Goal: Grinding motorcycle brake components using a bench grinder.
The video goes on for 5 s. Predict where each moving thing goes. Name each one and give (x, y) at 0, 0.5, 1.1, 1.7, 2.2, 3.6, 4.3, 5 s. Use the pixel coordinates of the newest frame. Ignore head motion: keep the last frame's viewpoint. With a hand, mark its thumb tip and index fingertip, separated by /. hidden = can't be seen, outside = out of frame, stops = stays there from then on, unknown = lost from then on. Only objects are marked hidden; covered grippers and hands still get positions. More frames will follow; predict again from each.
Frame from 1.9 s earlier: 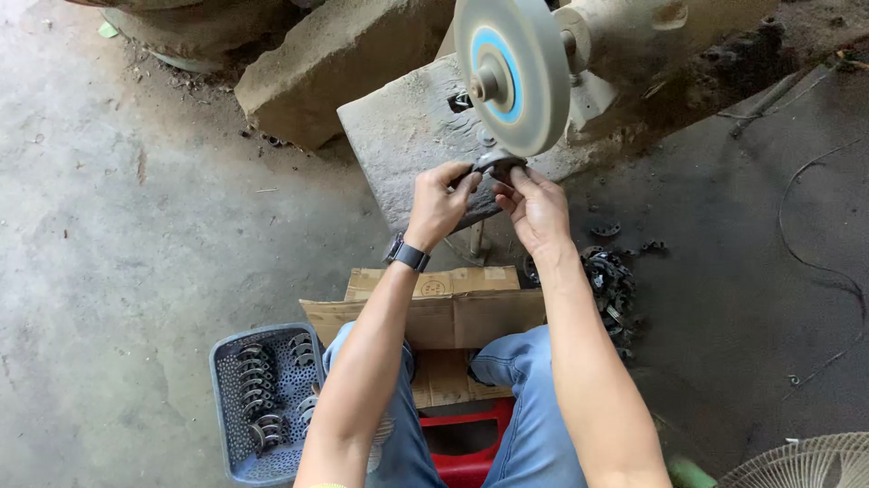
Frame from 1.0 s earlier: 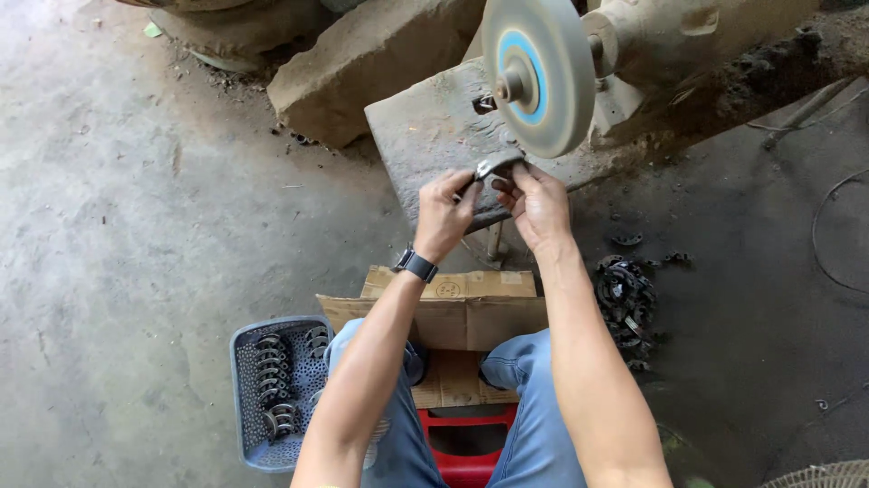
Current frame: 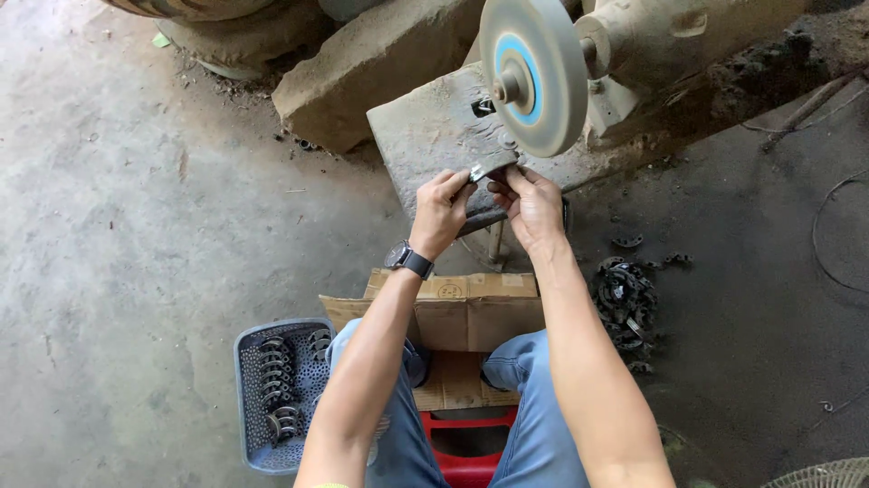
curved metal brake shoe: (492, 163) (492, 161) (501, 162) (423, 187) (368, 246) (492, 166) (488, 164) (312, 291)
left hand: (473, 185)/(472, 174) (484, 176)/(483, 167) (492, 176)/(490, 167) (414, 222)/(415, 214) (370, 288)/(363, 270) (479, 193)/(475, 191) (475, 191)/(472, 188) (329, 326)/(335, 305)
right hand: (511, 167)/(502, 164) (522, 165)/(514, 160) (529, 165)/(521, 161) (439, 176)/(429, 178) (378, 231)/(365, 230) (506, 171)/(500, 164) (505, 169)/(498, 162) (330, 255)/(325, 253)

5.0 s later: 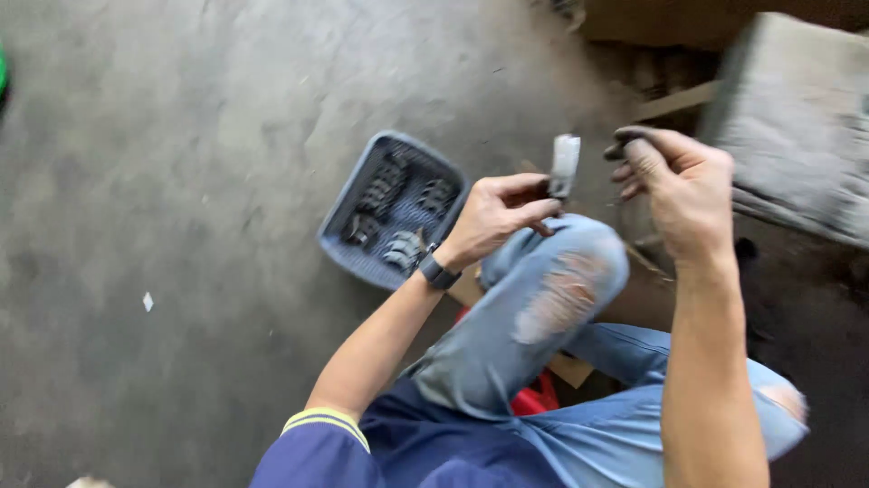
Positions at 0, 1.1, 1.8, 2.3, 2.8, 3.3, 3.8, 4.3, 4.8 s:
curved metal brake shoe: (563, 164) (408, 207) hidden hidden hidden hidden hidden hidden hidden
curved metal brake shoe: hidden hidden hidden outside outside (816, 480) outside outside outside
left hand: (554, 207)/(567, 193) (419, 211)/(412, 209) (696, 344)/(720, 332) outside outside/(803, 486) (791, 484)/(794, 460) (804, 441)/(846, 419) (807, 288)/(789, 283) (805, 260)/(805, 245)
right hand: (628, 145)/(616, 139) (521, 178)/(513, 159) (856, 391)/(853, 385) (610, 425)/(615, 434) (609, 395)/(615, 395) (608, 367)/(611, 364) (751, 397)/(737, 384) (842, 292)/(840, 284) (819, 273)/(815, 259)

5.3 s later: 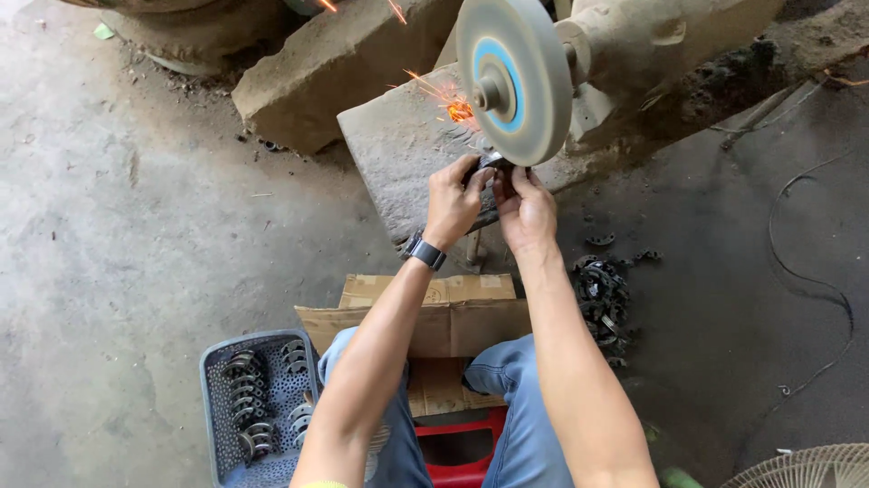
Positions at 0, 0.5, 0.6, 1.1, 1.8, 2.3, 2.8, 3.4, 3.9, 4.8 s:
left hand: (488, 169)/(482, 162) (500, 168)/(494, 162) (499, 168)/(490, 167) (469, 176)/(470, 166) (485, 175)/(480, 166) (488, 176)/(483, 164) (489, 174)/(481, 164) (474, 180)/(467, 165) (477, 177)/(478, 167) (505, 175)/(503, 169)
right hand: (521, 165)/(515, 155) (532, 162)/(530, 153) (530, 162)/(526, 154) (504, 157)/(498, 149) (518, 164)/(511, 156) (519, 165)/(513, 155) (518, 166)/(514, 154) (508, 167)/(501, 159) (511, 164)/(506, 157) (536, 163)/(534, 151)

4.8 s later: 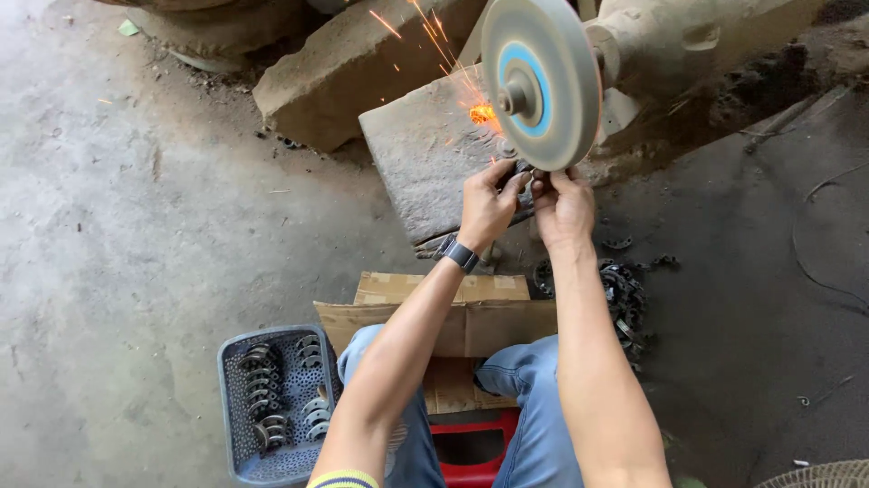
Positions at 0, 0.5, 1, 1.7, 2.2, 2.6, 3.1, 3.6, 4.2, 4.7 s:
curved metal brake shoe: (523, 168) (507, 165) (517, 163) (506, 159) (506, 162) (512, 167) (505, 168) (498, 165) (518, 165) (501, 161)
left hand: (524, 175)/(521, 169) (495, 180)/(491, 163) (512, 178)/(509, 168) (488, 175)/(486, 160) (498, 179)/(492, 168) (510, 173)/(504, 166) (491, 189)/(490, 176) (491, 185)/(487, 180) (512, 178)/(508, 165) (484, 182)/(482, 168)
right hand: (556, 163)/(554, 151) (530, 167)/(524, 157) (544, 162)/(541, 153) (526, 164)/(519, 154) (531, 161)/(527, 151) (544, 165)/(540, 154) (522, 173)/(519, 165) (520, 164)/(514, 158) (542, 161)/(537, 154) (520, 161)/(513, 153)

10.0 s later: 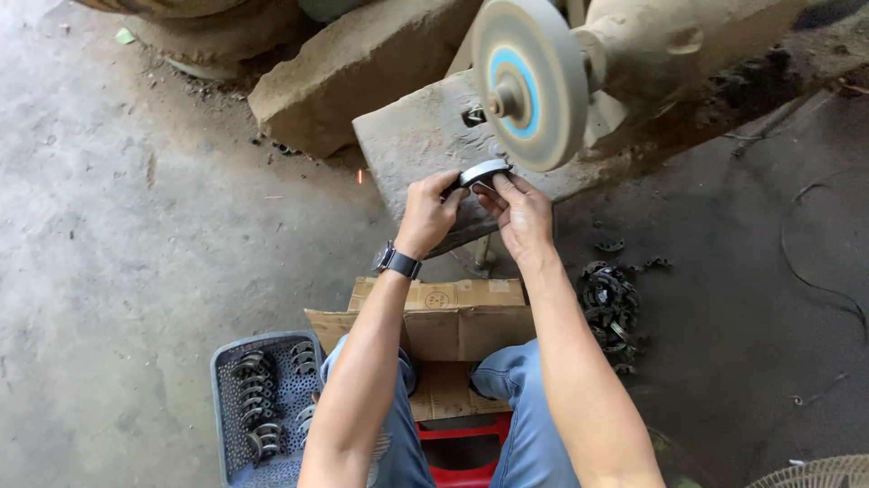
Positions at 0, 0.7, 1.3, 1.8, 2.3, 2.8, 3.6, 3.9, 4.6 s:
left hand: (462, 190)/(460, 173) (478, 186)/(476, 172) (477, 185)/(475, 170) (481, 185)/(480, 175) (463, 185)/(462, 169) (481, 186)/(481, 175) (476, 186)/(477, 173) (480, 188)/(480, 179) (475, 183)/(474, 166)

